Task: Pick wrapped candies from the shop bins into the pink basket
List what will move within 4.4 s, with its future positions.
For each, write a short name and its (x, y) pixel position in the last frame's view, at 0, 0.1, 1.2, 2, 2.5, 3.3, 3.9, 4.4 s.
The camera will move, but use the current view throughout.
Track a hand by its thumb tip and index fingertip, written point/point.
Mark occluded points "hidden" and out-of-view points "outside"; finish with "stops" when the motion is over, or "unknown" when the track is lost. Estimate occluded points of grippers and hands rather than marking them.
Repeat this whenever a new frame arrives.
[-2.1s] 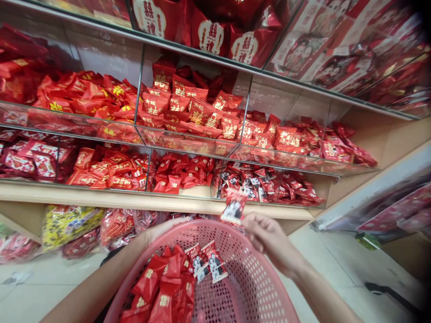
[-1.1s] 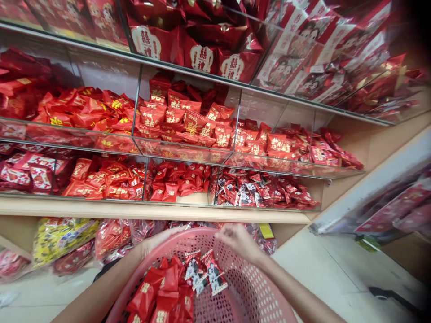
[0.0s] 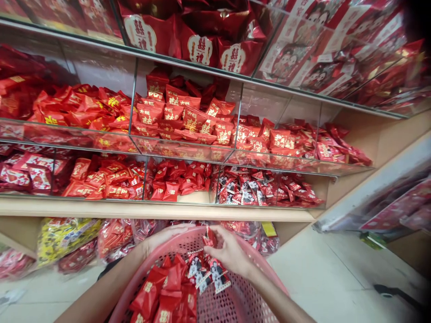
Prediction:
pink plastic basket: (201, 288) (202, 289) (196, 294) (196, 294) stops
red candy packet with couple picture: (209, 241) (207, 241) (186, 246) (182, 249) (186, 248) (191, 246) (206, 258) (205, 261)
left hand: (188, 230)/(197, 228) (186, 230)/(191, 225) (179, 242)/(178, 243) (179, 235)/(178, 238) (181, 233)/(181, 236) (182, 233)/(186, 238) stops
right hand: (207, 245)/(207, 230) (201, 249)/(202, 237) (178, 257)/(186, 247) (185, 239)/(185, 241) (191, 233)/(191, 241) (202, 253)/(194, 254) (221, 261)/(215, 263) (218, 270)/(211, 278)

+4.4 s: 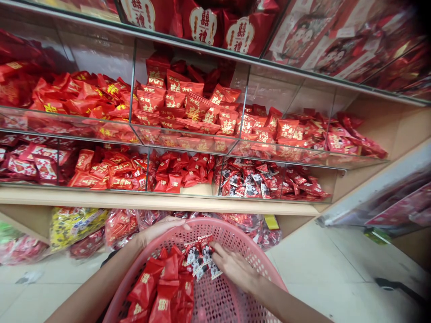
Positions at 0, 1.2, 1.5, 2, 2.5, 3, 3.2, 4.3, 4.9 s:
pink plastic basket: (198, 284) (194, 272) (195, 272) (195, 279) (195, 282) (195, 284) (196, 283) (197, 277) (196, 279)
red candy packet with couple picture: hidden hidden (272, 184) (270, 188) (223, 218) (197, 237) (193, 249) stops
left hand: (185, 221)/(190, 228) (179, 227)/(188, 217) (180, 227)/(189, 217) stops
right hand: (219, 259)/(213, 267) (258, 216)/(256, 216) (272, 187)/(270, 190) (276, 190)/(276, 191) (236, 231)/(237, 238) (206, 226)/(209, 229) (196, 231)/(199, 234) (254, 188)/(255, 184) (266, 189)/(266, 189)

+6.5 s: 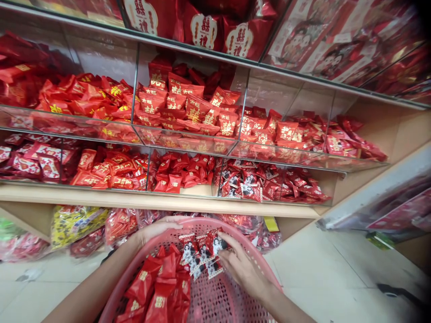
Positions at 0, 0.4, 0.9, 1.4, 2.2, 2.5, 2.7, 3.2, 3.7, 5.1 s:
pink plastic basket: (195, 283) (195, 282) (195, 282) (197, 281) (197, 285) (196, 286) (196, 290) (195, 293) (195, 288) (196, 281)
red candy packet with couple picture: (225, 224) (203, 243) (201, 247) (203, 248) (203, 248) (203, 248) (203, 248) (203, 248) (203, 248) hidden
red candy packet with couple picture: hidden hidden hidden hidden (250, 187) (234, 220) (206, 313) (198, 302) stops
left hand: (184, 228)/(192, 220) (184, 229)/(193, 219) (184, 229)/(193, 219) (184, 228)/(193, 219) (183, 229)/(192, 219) (184, 228)/(191, 220) (184, 229)/(193, 218) (184, 229)/(192, 219) (184, 229)/(193, 220) (182, 217)/(187, 229)

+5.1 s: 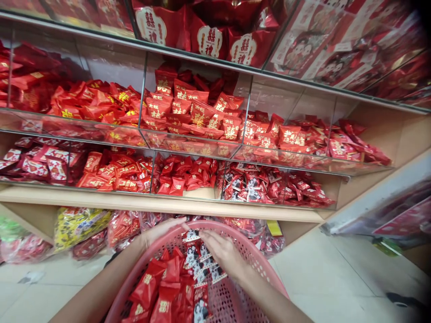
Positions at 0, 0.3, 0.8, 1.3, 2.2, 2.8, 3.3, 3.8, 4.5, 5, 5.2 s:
pink plastic basket: (199, 285) (199, 287) (200, 288) (202, 289) (198, 298) (200, 291) (202, 284) (202, 284) (202, 294) (199, 298) (199, 299)
red candy packet with couple picture: (192, 244) (189, 237) (188, 244) (185, 246) (224, 307) (218, 300) (224, 306) stops
red candy packet with couple picture: hidden hidden hidden hidden hidden hidden (253, 189) (253, 189) (252, 201) (212, 303) (205, 307)
left hand: (185, 220)/(189, 231) (185, 223)/(188, 229) (188, 231)/(187, 234) (185, 232)/(183, 234) (186, 222)/(189, 233) stops
right hand: (208, 243)/(196, 233) (208, 243)/(194, 231) (201, 246)/(198, 248) (195, 252)/(191, 267) (222, 292)/(228, 296) (215, 293)/(222, 295) (258, 199)/(260, 200) (255, 195)/(263, 185) (256, 206)/(258, 202) (215, 305)/(218, 283) (208, 314)/(209, 287)

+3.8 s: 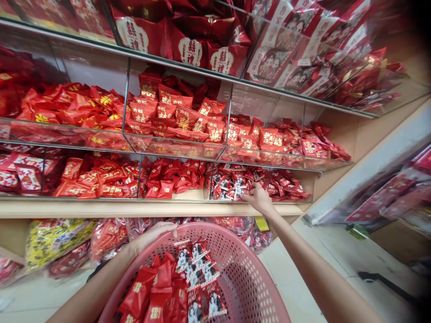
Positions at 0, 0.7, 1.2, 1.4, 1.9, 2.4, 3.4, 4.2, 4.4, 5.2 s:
pink plastic basket: (193, 285) (194, 295) (191, 299) (191, 301) (191, 301) (193, 298) (195, 295) (194, 301) (194, 303) (196, 289)
red candy packet with couple picture: (240, 188) (238, 199) (204, 303) (198, 309) (194, 301) (198, 265) (188, 235) (198, 304) (196, 306) (198, 301)
left hand: (178, 225)/(176, 238) (178, 227)/(176, 240) (178, 228)/(176, 239) (177, 228)/(176, 239) (177, 228)/(177, 239) (179, 228)/(182, 237) (180, 237)/(178, 240) (179, 233)/(187, 231) stops
right hand: (242, 194)/(249, 185) (242, 204)/(244, 200) (207, 304)/(210, 283) (201, 315)/(201, 288) (199, 297)/(200, 288) (205, 253)/(210, 256) (196, 221)/(198, 227) (197, 284)/(198, 287) (201, 284)/(200, 283) (217, 195)/(223, 202)

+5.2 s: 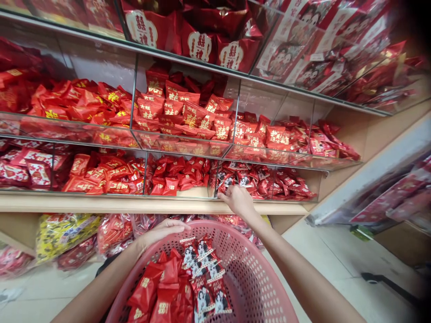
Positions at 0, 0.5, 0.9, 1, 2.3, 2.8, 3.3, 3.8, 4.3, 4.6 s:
pink plastic basket: (201, 284) (201, 284) (199, 287) (199, 287) (199, 294) (201, 296) (200, 294) (202, 283) (201, 283) (201, 287)
red candy packet with couple picture: (224, 189) (229, 190) (197, 232) (191, 236) (202, 232) (239, 293) (235, 288) (232, 284) stops
left hand: (184, 229)/(190, 230) (185, 229)/(190, 229) (183, 219)/(191, 228) stops
right hand: (221, 193)/(228, 199) (236, 188)/(238, 195) (210, 229)/(212, 236) (200, 234)/(204, 240) (198, 240)/(201, 230) (245, 303)/(244, 287) unknown

